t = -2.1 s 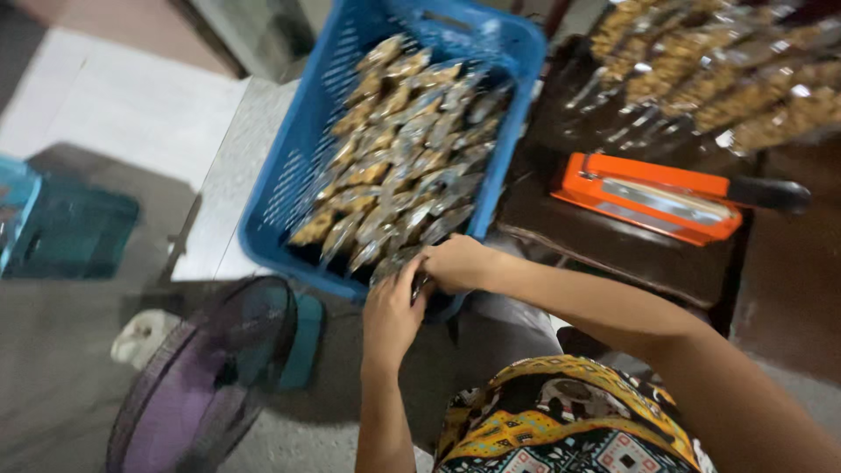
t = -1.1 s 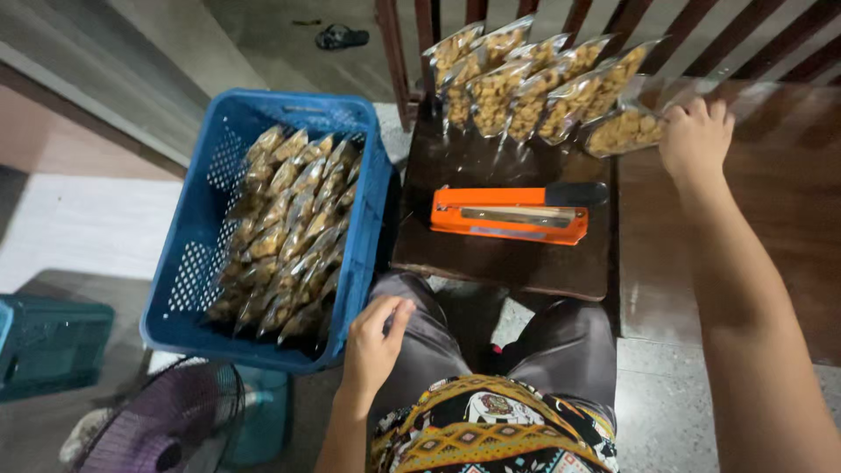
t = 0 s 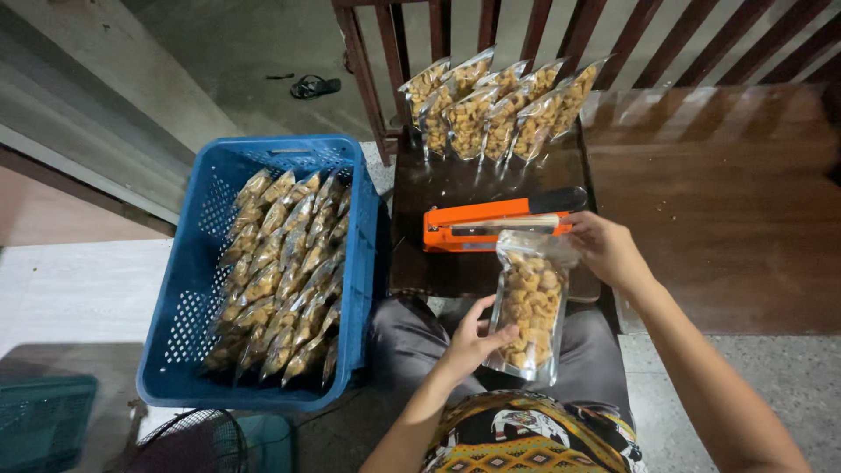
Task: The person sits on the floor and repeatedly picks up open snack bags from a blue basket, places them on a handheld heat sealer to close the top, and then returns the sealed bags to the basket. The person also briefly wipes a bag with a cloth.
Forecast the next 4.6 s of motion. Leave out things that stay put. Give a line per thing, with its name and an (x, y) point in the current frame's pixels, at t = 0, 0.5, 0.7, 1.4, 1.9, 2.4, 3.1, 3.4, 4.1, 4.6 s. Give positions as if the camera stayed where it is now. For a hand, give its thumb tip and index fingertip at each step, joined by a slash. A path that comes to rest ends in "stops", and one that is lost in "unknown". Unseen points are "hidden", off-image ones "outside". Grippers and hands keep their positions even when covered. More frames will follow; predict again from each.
clear snack pouch: (531, 306) (516, 301) (518, 299) (515, 296) (506, 293) (507, 291) (504, 291) (506, 280) (510, 277) (509, 274)
left hand: (515, 330)/(501, 298) (504, 323)/(491, 293) (506, 320)/(491, 292) (500, 312)/(487, 289) (496, 309)/(480, 289) (497, 304)/(484, 283) (497, 303)/(484, 287) (498, 293)/(488, 279) stops
right hand: (567, 240)/(565, 224) (635, 186)/(626, 178) (636, 186)/(628, 176) (644, 149)/(642, 150) (614, 166)/(604, 168) (581, 231)/(577, 226) (573, 195)/(569, 189) (572, 195)/(576, 184) (566, 208)/(573, 202) (562, 210)/(565, 207)

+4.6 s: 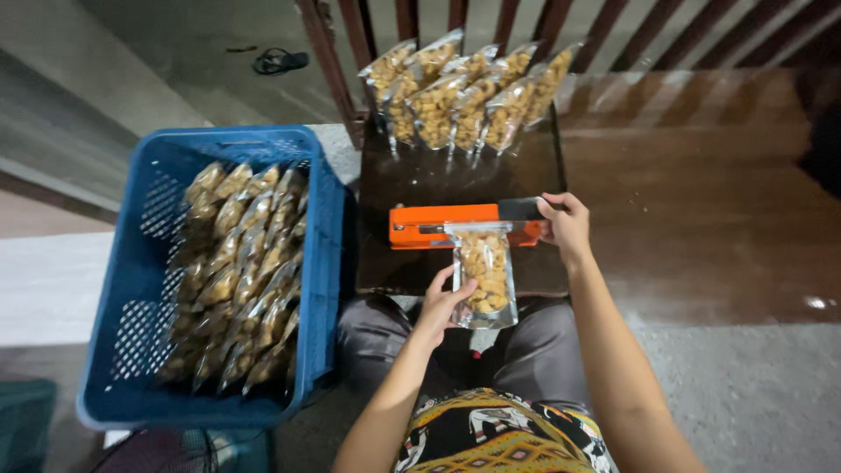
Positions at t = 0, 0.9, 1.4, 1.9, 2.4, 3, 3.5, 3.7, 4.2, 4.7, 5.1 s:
clear snack pouch: (484, 273) (488, 270) (486, 271) (488, 271) (490, 272) (490, 267) (479, 280) (460, 292) (376, 288) (186, 302) (224, 364)
left hand: (473, 286)/(460, 269) (478, 281)/(462, 265) (476, 281)/(462, 264) (478, 280)/(461, 264) (478, 278)/(463, 264) (476, 268)/(467, 258) (467, 291)/(457, 274) (453, 314)/(439, 285) (388, 331)/(356, 298) (212, 344)/(187, 334) (255, 390)/(248, 383)
right hand: (541, 203)/(543, 199) (542, 195)/(546, 198) (541, 194)/(545, 196) (542, 193)/(546, 197) (542, 194)/(546, 198) (538, 192)/(547, 195) (507, 255)/(534, 223) (481, 280)/(483, 259) (407, 316)/(418, 264) (239, 310)/(225, 257) (268, 363)/(250, 331)

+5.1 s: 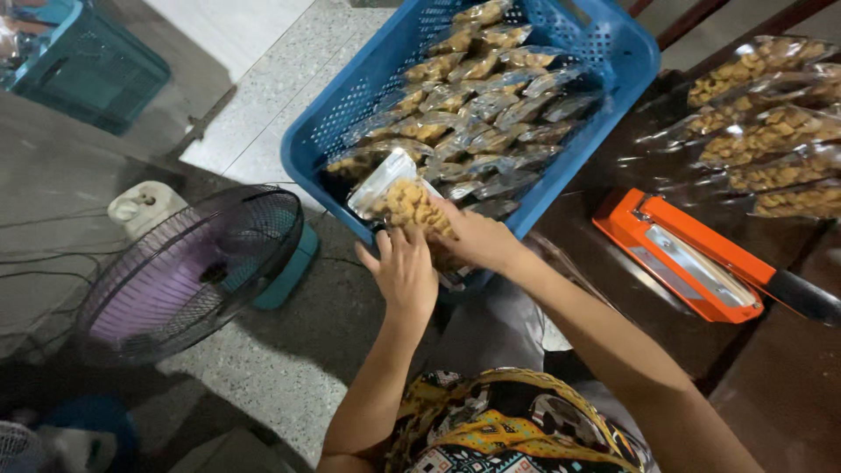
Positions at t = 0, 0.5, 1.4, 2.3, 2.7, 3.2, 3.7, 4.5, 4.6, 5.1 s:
clear snack pouch: (784, 171) (784, 171) (783, 230) (690, 352) (613, 312) (614, 290) stops
orange heat sealer: (683, 256) (683, 256) (683, 256) (683, 256) (682, 256) (677, 255) (673, 257) (665, 250) (663, 251) (672, 253)
left hand: (415, 253)/(415, 243) (521, 247)/(517, 211) (692, 334)/(726, 300) (759, 426)/(751, 353) (659, 336)/(633, 321) (654, 313)/(633, 304) (674, 322)/(641, 311) (673, 318)/(644, 304) (675, 319)/(646, 305) (687, 321)/(650, 306)
right hand: (437, 238)/(437, 196) (653, 228)/(663, 196) outside outside (811, 313)/(839, 302) (824, 297)/(835, 299) (816, 301)/(815, 298) (787, 294)/(776, 289) (785, 294)/(772, 290) (793, 297)/(776, 289)

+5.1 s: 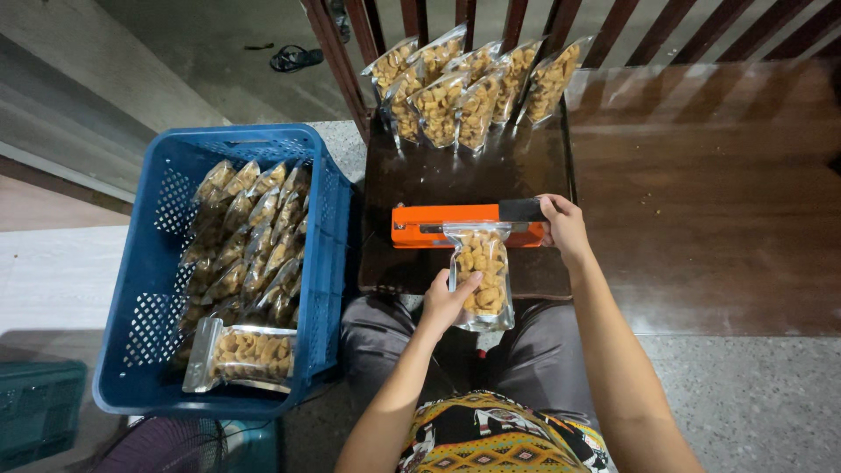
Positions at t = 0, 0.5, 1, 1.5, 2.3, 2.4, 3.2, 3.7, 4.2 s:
clear snack pouch: (481, 275) (481, 275) (482, 276) (480, 275) (477, 273) (477, 273) (398, 285) (234, 301) (234, 328)
left hand: (480, 276)/(466, 280) (474, 276)/(465, 278) (472, 281)/(472, 281) (471, 281)/(470, 283) (468, 279)/(465, 278) (467, 278)/(464, 277) (402, 316)/(386, 303) (273, 331)/(247, 335) (270, 350)/(247, 350)
right hand: (543, 198)/(535, 200) (545, 197)/(535, 199) (549, 198)/(538, 200) (548, 196)/(538, 200) (546, 195)/(535, 196) (546, 194)/(537, 195) (417, 326)/(429, 280) (281, 311)/(260, 276) (286, 328)/(261, 309)

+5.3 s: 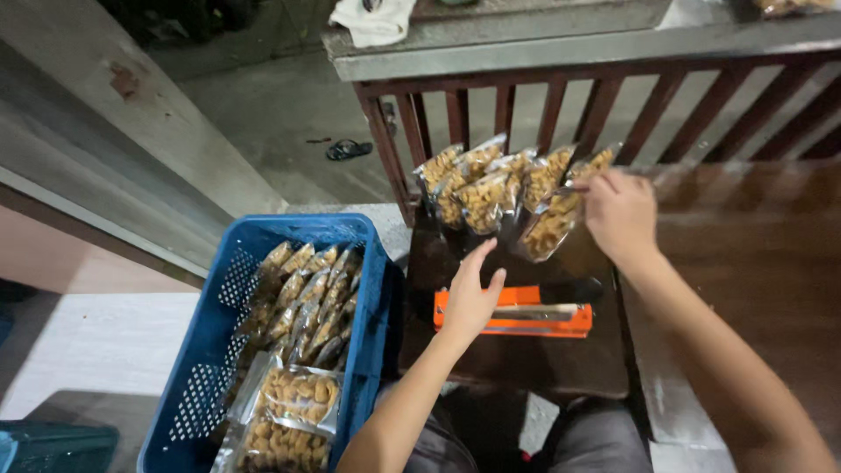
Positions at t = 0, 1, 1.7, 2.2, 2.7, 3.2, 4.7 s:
clear snack pouch: (553, 223) (519, 372) (525, 365) stops
left hand: (503, 273)/(492, 242) (503, 369)/(504, 366) (510, 355)/(513, 358) (510, 356)/(507, 356) (513, 358)/(510, 358) (521, 360)/(491, 339) (529, 369)/(496, 338)
right hand: (591, 195)/(581, 191) (582, 291)/(590, 274) (584, 272)/(595, 280) (585, 277)/(592, 284) (586, 280)/(585, 286) (585, 279)/(584, 283) (583, 276)/(579, 279)

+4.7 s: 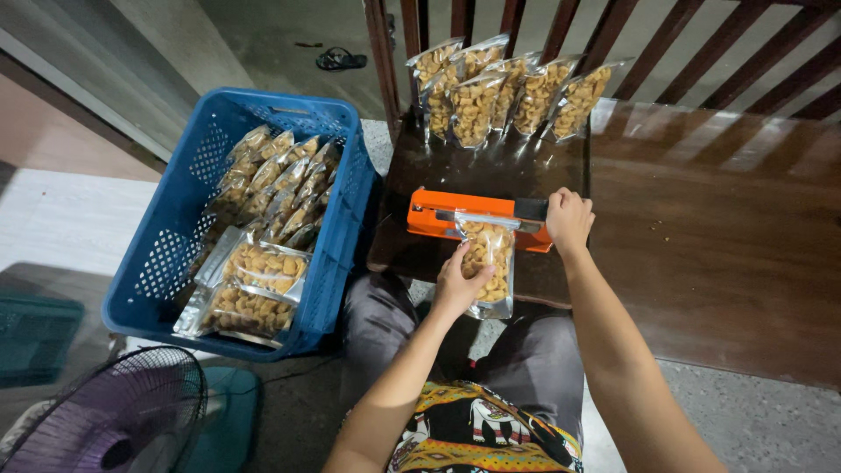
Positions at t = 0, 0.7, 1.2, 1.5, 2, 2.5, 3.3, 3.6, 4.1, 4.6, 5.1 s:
clear snack pouch: (486, 263) (487, 269) (422, 267) (328, 246) (237, 222) (249, 226) (268, 230) stops
clear snack pouch: (581, 101) (581, 101) (581, 101) (581, 101) (581, 101) (581, 101) (573, 134) (588, 135) (555, 248) (494, 280) (483, 269)
left hand: (492, 271)/(466, 243) (491, 278)/(471, 252) (437, 301)/(407, 265) (359, 290)/(327, 258) (295, 246)/(254, 237) (314, 252)/(279, 236) (421, 219)/(413, 188) (437, 220)/(432, 193) (521, 287)/(506, 214) (479, 288)/(471, 281) (468, 268)/(472, 278)
right hand: (557, 195)/(554, 199) (548, 224)/(589, 212) (446, 287)/(464, 264) (369, 259)/(376, 240) (271, 224)/(272, 202) (304, 236)/(294, 220) (600, 112)/(598, 107) (635, 111)/(637, 107) (608, 225)/(599, 205) (552, 201)/(566, 177) (553, 201)/(561, 196)

